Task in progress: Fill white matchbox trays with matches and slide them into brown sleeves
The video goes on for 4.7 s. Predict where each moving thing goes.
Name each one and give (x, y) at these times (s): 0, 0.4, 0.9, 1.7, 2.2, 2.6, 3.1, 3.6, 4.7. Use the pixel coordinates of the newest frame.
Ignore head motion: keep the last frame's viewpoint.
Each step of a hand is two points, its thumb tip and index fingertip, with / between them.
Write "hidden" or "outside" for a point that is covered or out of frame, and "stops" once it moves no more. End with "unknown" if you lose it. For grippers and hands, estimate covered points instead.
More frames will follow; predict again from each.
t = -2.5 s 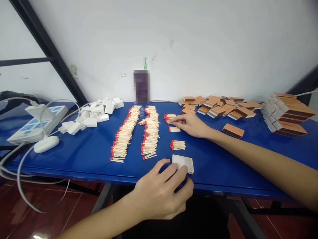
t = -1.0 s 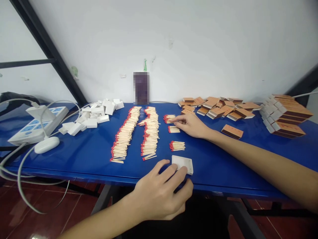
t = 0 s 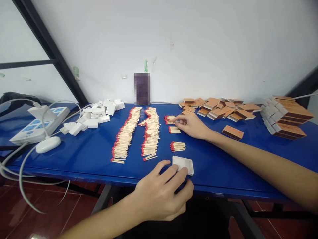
right hand: (176, 124)/(171, 124) (176, 124)/(174, 125) (175, 125)/(175, 127) (177, 127)/(174, 128) (178, 125)/(173, 126) (176, 125)/(174, 126) (174, 125)/(175, 127) (174, 127)/(172, 128) (175, 127)/(176, 130)

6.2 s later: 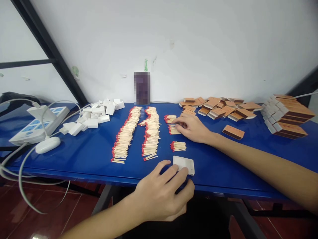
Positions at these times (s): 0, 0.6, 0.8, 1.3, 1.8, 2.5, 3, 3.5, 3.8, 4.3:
right hand: (177, 125)/(171, 125) (180, 123)/(174, 124) (181, 124)/(176, 124) (182, 127)/(177, 126) (180, 125)/(172, 126) (179, 126)/(173, 128) (174, 132)/(169, 126) (175, 134)/(169, 128) (175, 133)/(169, 127) (174, 130)/(169, 126)

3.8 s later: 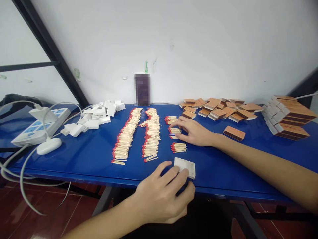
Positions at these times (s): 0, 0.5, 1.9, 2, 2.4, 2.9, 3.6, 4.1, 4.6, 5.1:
right hand: (176, 134)/(170, 129) (175, 131)/(169, 127) (175, 129)/(169, 124) (175, 129)/(169, 124) (175, 129)/(170, 124) (175, 128)/(170, 124) (174, 128)/(170, 123) (174, 131)/(173, 132) (179, 154)/(171, 134) (176, 148)/(174, 139)

